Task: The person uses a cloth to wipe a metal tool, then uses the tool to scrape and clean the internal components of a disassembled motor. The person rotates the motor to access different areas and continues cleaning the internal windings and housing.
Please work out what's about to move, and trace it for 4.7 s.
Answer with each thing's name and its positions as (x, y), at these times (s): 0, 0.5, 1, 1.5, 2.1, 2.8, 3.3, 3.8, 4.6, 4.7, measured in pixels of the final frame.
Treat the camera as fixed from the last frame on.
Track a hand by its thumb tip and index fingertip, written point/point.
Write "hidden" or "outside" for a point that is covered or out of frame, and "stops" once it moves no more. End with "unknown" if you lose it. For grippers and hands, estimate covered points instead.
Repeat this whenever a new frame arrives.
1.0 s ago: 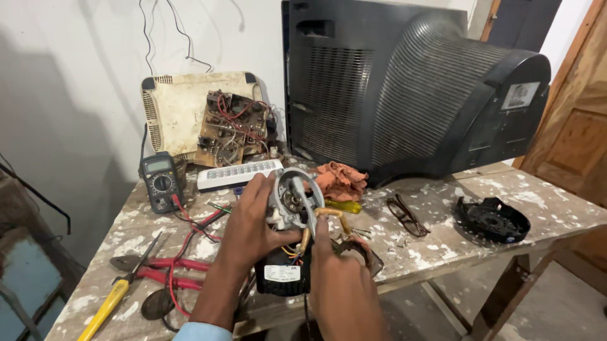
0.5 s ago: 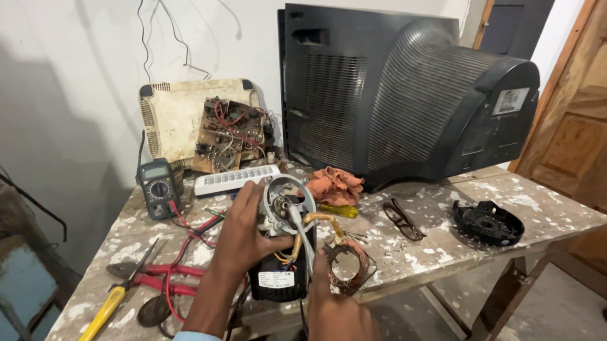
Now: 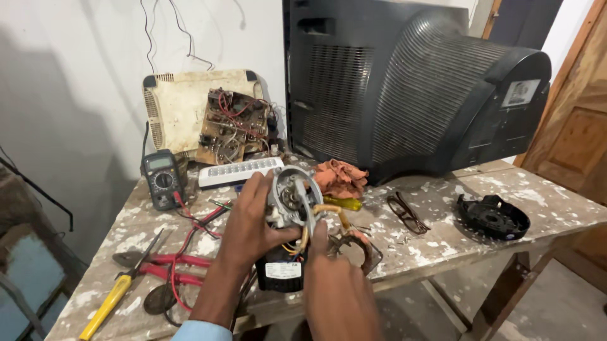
gray toothbrush: (307, 208) (316, 212) (310, 223) (297, 223) (305, 210) (306, 211) (299, 214) (312, 210) (307, 253) (303, 238)
left hand: (296, 230)/(274, 174) (300, 234)/(280, 171) (300, 231)/(276, 171) (301, 228)/(277, 171) (298, 227)/(277, 171) (294, 225)/(276, 176) (297, 226)/(279, 176) (297, 239)/(279, 178) (299, 247)/(279, 182) (298, 248)/(279, 182)
right hand: (319, 268)/(327, 225) (331, 263)/(334, 229) (316, 282)/(326, 237) (304, 280)/(315, 230) (316, 272)/(321, 225) (319, 268)/(324, 223) (319, 274)/(318, 236) (339, 268)/(333, 221) (333, 312)/(327, 264) (323, 303)/(320, 249)

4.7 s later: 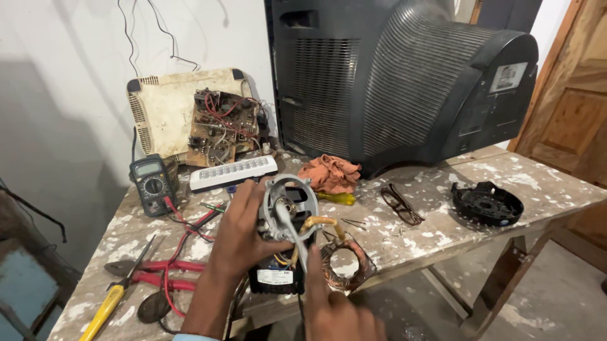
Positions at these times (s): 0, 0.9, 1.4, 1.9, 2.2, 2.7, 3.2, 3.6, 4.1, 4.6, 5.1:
black electric motor with silver metal housing: (282, 232) (276, 234) (283, 231) (276, 227) (281, 230) (271, 225) (276, 225) (281, 225) stops
gray toothbrush: (296, 236) (286, 250) (299, 216) (300, 232) (299, 222) (285, 218) (298, 228) (301, 225) (306, 218) (305, 230) (305, 234)
left hand: (291, 246)/(268, 181) (291, 248)/(266, 185) (290, 244)/(269, 180) (287, 236)/(265, 181) (290, 243)/(267, 182) (281, 230)/(254, 179) (289, 233)/(266, 178) (291, 237)/(267, 175) (291, 236)/(268, 175) (294, 238)/(271, 173) (292, 233)/(270, 171)
right hand: (319, 300)/(313, 246) (319, 301)/(312, 262) (316, 274)/(316, 231) (319, 286)/(319, 240) (313, 281)/(318, 234) (301, 284)/(304, 226) (316, 290)/(318, 232) (313, 281)/(321, 228) (319, 277)/(325, 231) (324, 291)/(326, 243) (318, 290)/(325, 244)

